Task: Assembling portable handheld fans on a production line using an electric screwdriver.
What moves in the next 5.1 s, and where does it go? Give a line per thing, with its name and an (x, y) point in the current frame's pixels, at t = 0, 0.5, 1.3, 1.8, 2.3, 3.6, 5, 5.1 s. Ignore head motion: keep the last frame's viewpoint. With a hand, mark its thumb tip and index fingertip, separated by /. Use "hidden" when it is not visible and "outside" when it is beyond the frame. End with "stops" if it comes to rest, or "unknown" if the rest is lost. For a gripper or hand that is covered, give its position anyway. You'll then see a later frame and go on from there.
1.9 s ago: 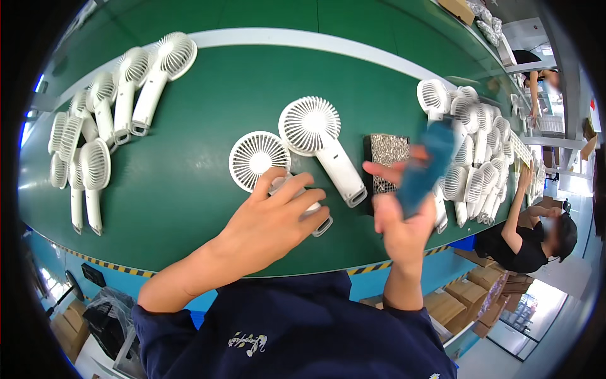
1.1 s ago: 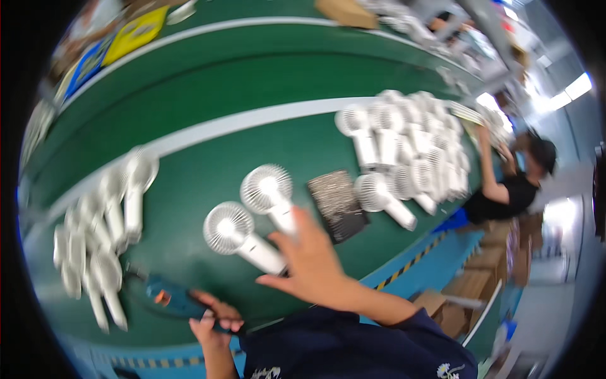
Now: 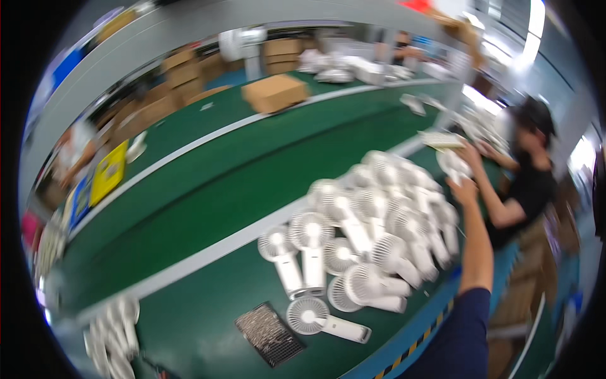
teal electric screwdriver: (189, 374) (223, 370) (253, 375) (313, 337) (328, 345) (335, 342) (272, 375) (272, 375)
white handheld fan: (120, 319) (120, 319) (120, 319) (164, 326) (194, 341) (207, 351) stops
white handheld fan: (129, 322) (129, 322) (126, 318) (183, 315) (213, 329) (218, 327) stops
left hand: outside outside/(230, 373) (155, 329)/(134, 310) (204, 332)/(177, 312) (230, 377)/(222, 351) (244, 360)/(238, 344) (259, 366)/(246, 345) (259, 366)/(246, 345)
right hand: (448, 182)/(459, 184) (462, 269)/(457, 244) outside/(256, 354) (322, 355)/(300, 324) (344, 375)/(314, 309) (364, 369)/(317, 313) outside/(248, 350) outside/(247, 349)

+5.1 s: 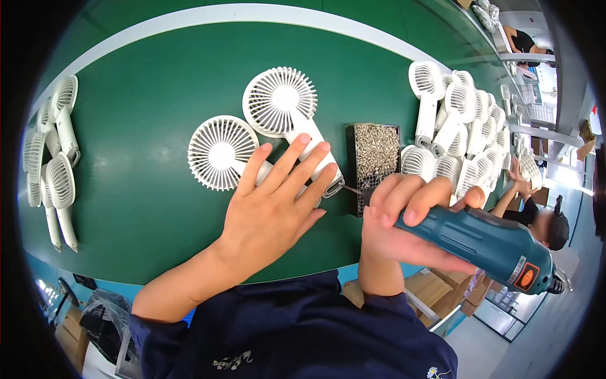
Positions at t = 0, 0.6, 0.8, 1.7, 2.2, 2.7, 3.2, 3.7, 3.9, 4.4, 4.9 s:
teal electric screwdriver: (473, 239) (466, 230) (463, 229) (474, 223) (471, 252) (467, 255) (464, 255) (460, 256) (453, 258) (442, 253) (455, 258)
white handheld fan: (246, 166) (243, 168) (242, 168) (245, 170) (247, 171) (245, 172) (243, 171) (242, 173) (240, 171) (213, 169) (229, 174)
white handheld fan: (298, 128) (297, 129) (296, 130) (301, 138) (304, 142) stops
right hand: (476, 280)/(486, 195) (466, 274)/(467, 178) (462, 275)/(463, 183) (476, 256)/(482, 185) (489, 282)/(498, 214) (476, 289)/(478, 218) (465, 292)/(476, 205) (456, 295)/(460, 210) (456, 297)/(465, 213) (447, 286)/(436, 206) (468, 292)/(463, 208)

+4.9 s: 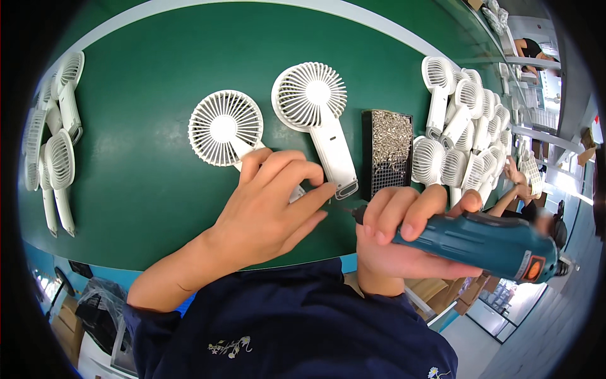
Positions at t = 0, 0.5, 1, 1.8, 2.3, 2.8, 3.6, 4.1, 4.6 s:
teal electric screwdriver: (471, 243) (474, 253) (465, 238) (442, 266) (454, 254) (448, 251) (478, 239) (475, 238) (480, 236)
white handheld fan: (246, 152) (245, 154) (244, 154) (248, 155) (246, 156) (248, 157) (250, 158) (263, 158) (263, 157)
left hand: (307, 212)/(325, 189) (316, 227)/(321, 204) (278, 203)/(290, 164) stops
right hand: (480, 277)/(480, 193) (478, 284)/(472, 215) (471, 275)/(473, 186) (446, 308)/(443, 211) (447, 292)/(447, 199) (449, 288)/(447, 195) (482, 270)/(492, 206) (477, 269)/(485, 202) (499, 257)/(493, 195)

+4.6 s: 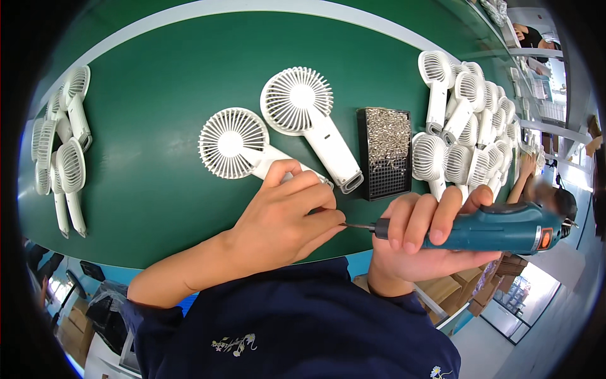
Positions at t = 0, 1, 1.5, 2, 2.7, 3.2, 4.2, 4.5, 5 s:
teal electric screwdriver: (478, 232) (468, 234) (472, 236) (462, 262) (433, 275) (442, 282) (144, 217) (117, 234) (133, 187)
white handheld fan: (260, 159) (262, 158) (259, 159) (261, 159) (261, 158) (265, 159) (236, 150) (236, 150) (231, 153)
white handheld fan: (316, 128) (316, 128) (316, 128) (316, 128) (316, 128) (316, 128) (316, 128) (316, 128) (287, 123)
left hand: (332, 230)/(337, 222) (323, 229)/(326, 222) (321, 230)/(324, 223) (320, 229)/(333, 204) (299, 199)/(311, 181) (300, 198)/(311, 182) (223, 218)/(204, 179) (170, 252)/(164, 240) (164, 211)/(166, 205)
right hand: (501, 254)/(490, 188) (491, 263)/(478, 185) (492, 264)/(488, 192) (475, 293)/(476, 220) (440, 308)/(435, 227) (445, 315)/(463, 243) (199, 308)/(178, 220) (354, 189)/(355, 165) (231, 194)/(268, 165)

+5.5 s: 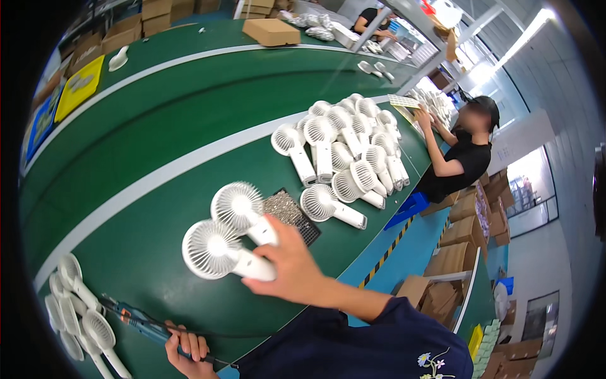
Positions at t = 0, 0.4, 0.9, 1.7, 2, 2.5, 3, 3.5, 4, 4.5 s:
teal electric screwdriver: (156, 332) (136, 327) (139, 308) (245, 264) (226, 259) (266, 234) (328, 210) (314, 205) (303, 215) (310, 220)
white handheld fan: (232, 257) (414, 154) (405, 156) hidden hidden hidden hidden hidden hidden hidden
white handheld fan: (254, 223) (425, 157) (415, 157) hidden hidden hidden hidden hidden hidden hidden
white handheld fan: (95, 352) (95, 352) (95, 352) (95, 352) (93, 353) (145, 357) (185, 293) (190, 288) stops
white handheld fan: (106, 346) (106, 346) (106, 346) (106, 346) (108, 340) (172, 347) (221, 281) (222, 266) stops
left hand: (170, 332)/(170, 327) (162, 338)/(163, 328) (165, 318)/(170, 321) (215, 307)/(164, 276) (123, 350)/(103, 357) (190, 366)/(169, 368) (242, 311)/(205, 306) (260, 307)/(245, 277) (258, 299)/(251, 297) (262, 302)/(254, 298)
right hand: (250, 281)/(257, 253) (407, 163)/(415, 166) (405, 161)/(416, 156) (259, 311)/(227, 268) (239, 298)/(208, 262) (256, 271)/(241, 215) (349, 227)/(301, 187) (343, 209)/(292, 180) (334, 218)/(273, 192) (341, 227)/(281, 199)

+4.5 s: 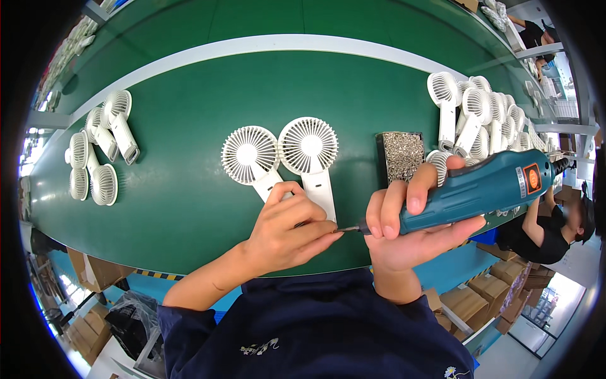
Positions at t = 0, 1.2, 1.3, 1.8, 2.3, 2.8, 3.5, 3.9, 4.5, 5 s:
teal electric screwdriver: (469, 194) (445, 263) (444, 264) (432, 276) (495, 225) (491, 211) (492, 230) (476, 235) (456, 254) (448, 257)
left hand: (332, 235)/(329, 227) (328, 236)/(338, 195) (328, 236)/(338, 195) (327, 235)/(337, 195) (326, 231)/(336, 189) (331, 226)/(339, 187) (369, 229)/(369, 220) (358, 235)/(357, 227) (340, 224)/(349, 212) (339, 221)/(346, 210)
right hand: (486, 224)/(456, 148) (456, 292)/(439, 220) (455, 293)/(438, 222) (444, 306)/(433, 233) (501, 260)/(508, 192) (494, 246)/(493, 176) (510, 250)/(506, 185) (495, 263)/(483, 195) (476, 272)/(468, 206) (460, 286)/(455, 207)

